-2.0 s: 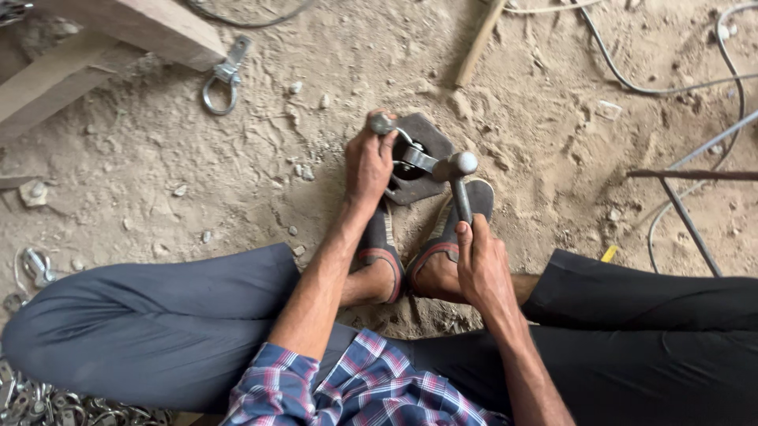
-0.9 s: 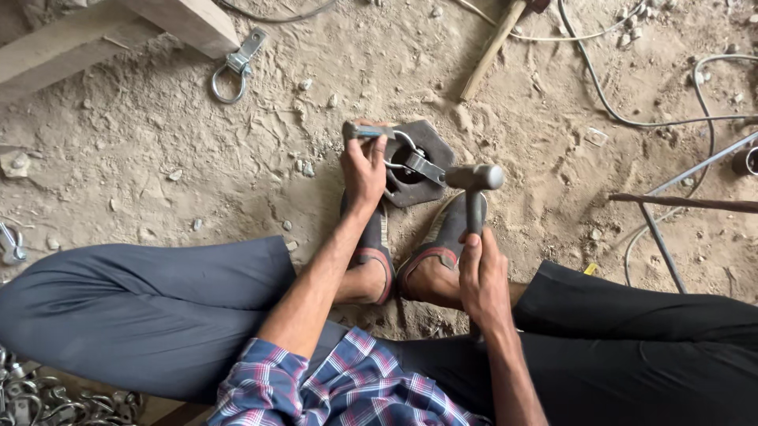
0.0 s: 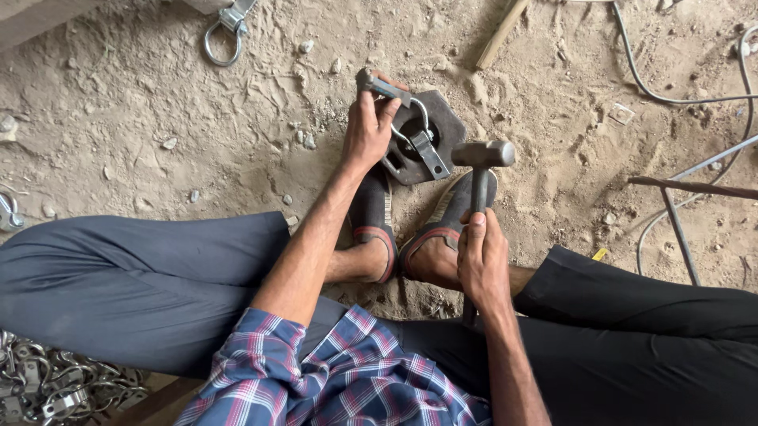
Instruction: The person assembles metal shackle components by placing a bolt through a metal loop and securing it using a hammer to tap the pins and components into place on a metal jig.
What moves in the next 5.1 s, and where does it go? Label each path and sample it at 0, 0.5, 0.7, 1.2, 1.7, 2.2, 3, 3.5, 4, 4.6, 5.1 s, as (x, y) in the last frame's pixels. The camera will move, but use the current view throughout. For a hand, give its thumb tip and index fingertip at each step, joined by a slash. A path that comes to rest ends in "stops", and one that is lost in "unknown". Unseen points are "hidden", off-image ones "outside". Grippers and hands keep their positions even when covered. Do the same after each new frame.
steel ball-peen hammer: (478, 192) (476, 190) (475, 189) (476, 188) (474, 188) (464, 183) (457, 188) (459, 185) (459, 192) stops
thick steel bolt punch: (383, 86) (388, 87) (389, 88) (389, 88) (392, 88) (398, 90) (389, 86) (378, 87) (380, 92) (389, 94) (392, 87)
left hand: (393, 93)/(389, 76) (400, 94)/(399, 82) (401, 96)/(401, 83) (401, 95)/(401, 82) (405, 96)/(403, 82) (406, 97)/(405, 78) (398, 93)/(389, 72) (399, 95)/(385, 85) (392, 100)/(386, 85) (398, 100)/(395, 84) (399, 98)/(398, 83)
right hand: (479, 213)/(461, 226) (476, 212)/(462, 226) (475, 211)/(461, 225) (477, 209)/(462, 223) (475, 208)/(461, 222) (465, 201)/(461, 211) (451, 210)/(446, 217) (457, 205)/(452, 219) (459, 215)/(453, 227) stops

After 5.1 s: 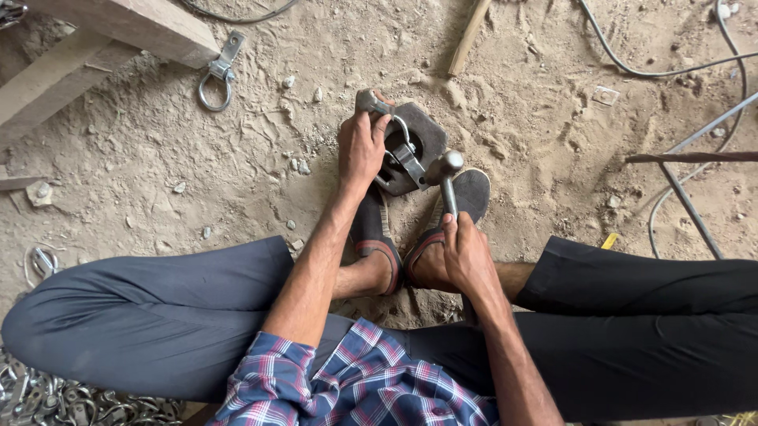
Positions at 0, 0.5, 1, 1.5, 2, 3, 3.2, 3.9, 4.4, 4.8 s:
steel ball-peen hammer: (449, 198) (449, 162) (408, 151) (496, 190) (484, 190) (404, 147) (455, 184) (464, 195) (464, 196) (442, 182)
right hand: (450, 216)/(452, 232) (444, 193)/(453, 200) (411, 184)/(421, 186) (491, 209)/(477, 222) (481, 210)/(470, 223) (403, 168)/(412, 174) (455, 213)/(449, 219) (465, 215)/(458, 228) (464, 215)/(459, 228) (441, 207)/(448, 206)

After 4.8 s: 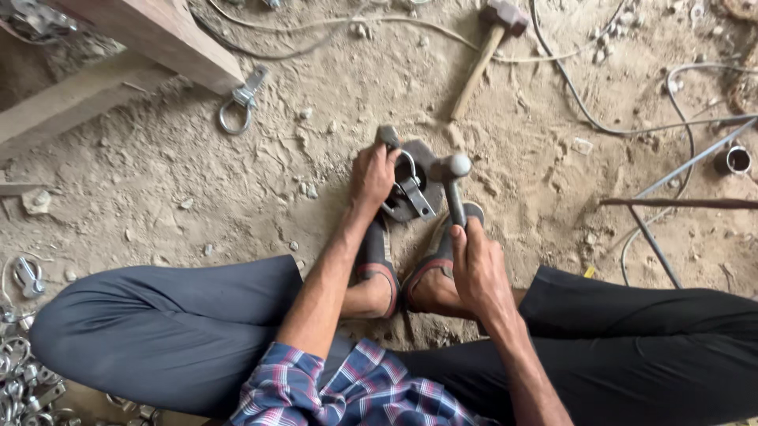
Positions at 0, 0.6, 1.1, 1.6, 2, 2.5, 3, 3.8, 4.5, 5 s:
steel ball-peen hammer: (455, 204) (422, 176) (475, 213) (469, 212) (460, 209) (422, 170) (465, 207) (465, 171) (466, 182) (459, 186)
metal shackle loop with flat tab: (407, 185) (407, 179) (412, 171) (415, 173) (410, 173) (409, 178) (419, 162) (421, 167) (417, 168) (413, 172)
thick steel bolt punch: (388, 137) (377, 134) (366, 132) (377, 135) (387, 134) (395, 139) (371, 139) (340, 131) (363, 132) (369, 132)
left hand: (395, 145)/(393, 135) (387, 148)/(389, 126) (379, 139)/(366, 123) (390, 141)/(382, 127) (392, 140)/(388, 123) (394, 146)/(391, 126) (383, 141)/(378, 130) (351, 131)/(335, 124) (376, 136)/(365, 124) (383, 136)/(375, 125)
right hand: (455, 227)/(459, 227) (419, 210)/(428, 203) (475, 232)/(466, 243) (470, 228)/(463, 243) (461, 227)/(458, 241) (414, 195)/(430, 180) (463, 227)/(459, 238) (449, 192)/(459, 184) (442, 195)/(458, 200) (436, 199)/(451, 205)

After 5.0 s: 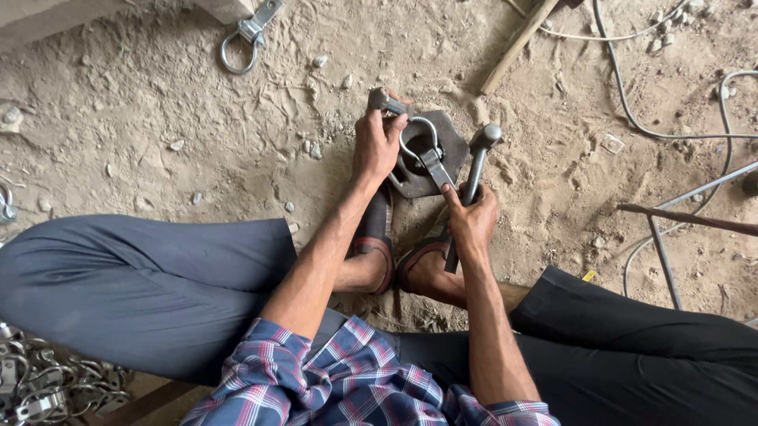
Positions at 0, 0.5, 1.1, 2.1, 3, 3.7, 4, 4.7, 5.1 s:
steel ball-peen hammer: (474, 178) (472, 180) (471, 181) (486, 159) (478, 184) (472, 182) (471, 180) (451, 170) (464, 198)
thick steel bolt punch: (388, 104) (387, 105) (390, 108) (415, 115) (393, 106) (396, 105) (400, 104) (419, 117) (391, 113)
left hand: (403, 111)/(396, 97) (402, 112)/(397, 99) (403, 115)/(399, 102) (410, 116)/(412, 99) (403, 112)/(398, 101) (408, 113)/(404, 98) (410, 111)/(409, 101) (419, 122)/(422, 109) (405, 118)/(395, 103)
right hand: (447, 188)/(461, 196) (446, 189)/(460, 196) (445, 191)/(460, 198) (479, 183)/(475, 195) (480, 201)/(466, 214) (472, 199)/(462, 216) (469, 197)/(464, 214) (443, 199)/(462, 182) (464, 219)/(467, 228)

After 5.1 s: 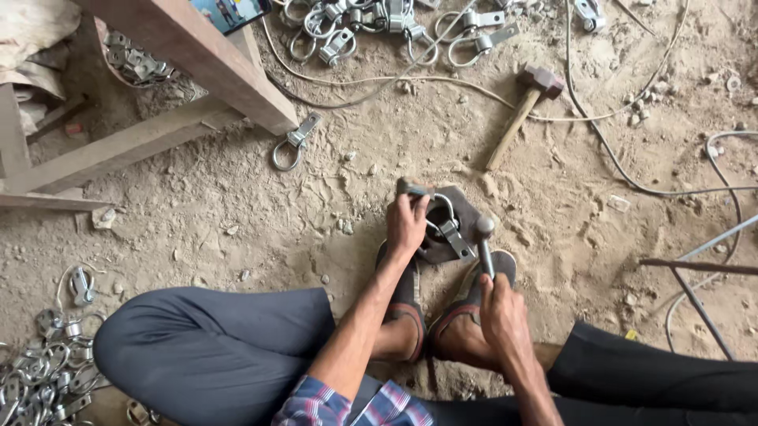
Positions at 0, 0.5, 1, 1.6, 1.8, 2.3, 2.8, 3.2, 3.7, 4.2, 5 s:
steel ball-peen hammer: (486, 259) (484, 263) (480, 262) (478, 260) (478, 261) (478, 260) (482, 258) (482, 258) (483, 249) (456, 220) (510, 257)
left hand: (426, 193)/(416, 181) (416, 193)/(406, 185) (417, 192)/(410, 183) (422, 196)/(415, 186) (421, 196)/(416, 186) (422, 195)/(418, 186) (420, 191)/(411, 179) (418, 191)/(410, 179) (429, 192)/(429, 178) (431, 195)/(434, 180) (433, 190)/(425, 187)
right hand: (487, 279)/(492, 288) (483, 285)/(492, 293) (482, 281)/(487, 288) (480, 281)/(488, 290) (480, 282)/(488, 290) (480, 281)/(486, 290) (485, 278)/(491, 287) (484, 279)/(489, 287) (483, 270)/(490, 278) (457, 239)/(463, 242) (511, 275)/(515, 264)

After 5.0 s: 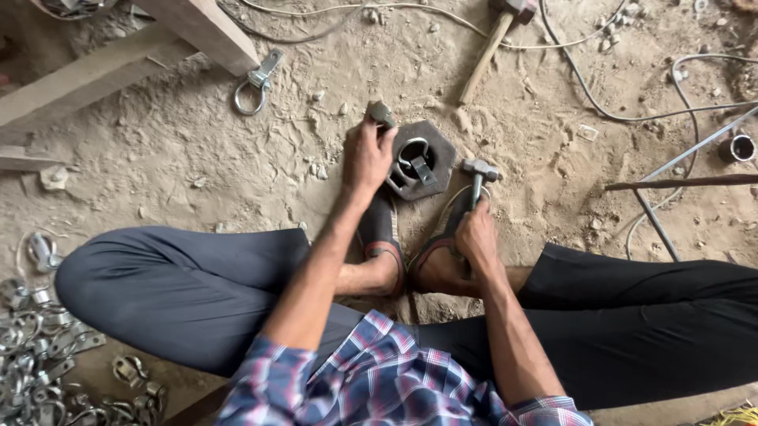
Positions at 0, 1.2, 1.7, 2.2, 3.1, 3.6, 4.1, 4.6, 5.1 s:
steel ball-peen hammer: (476, 195) (464, 218) stops
metal shackle loop with flat tab: (418, 162) (429, 156) (441, 170) (455, 176) (446, 185) (441, 199) (440, 207) (457, 191) (443, 177)
thick steel bolt punch: (380, 116) hidden hidden (379, 167) stops
left hand: (397, 125)/(389, 124) (379, 159)/(401, 160) (418, 159)/(426, 150) (434, 170)/(444, 154) (427, 163)/(439, 165) (434, 167)/(437, 185) (435, 171)/(441, 186) (460, 210)/(454, 156) (453, 184)/(442, 141)
right hand: (477, 212)/(480, 201) (450, 182)/(449, 199) (463, 181)/(456, 168) (472, 171)/(476, 153) (467, 172)/(469, 166) (465, 175)/(464, 190) (459, 176)/(456, 187) (486, 160)/(469, 175) (500, 157)/(483, 156)

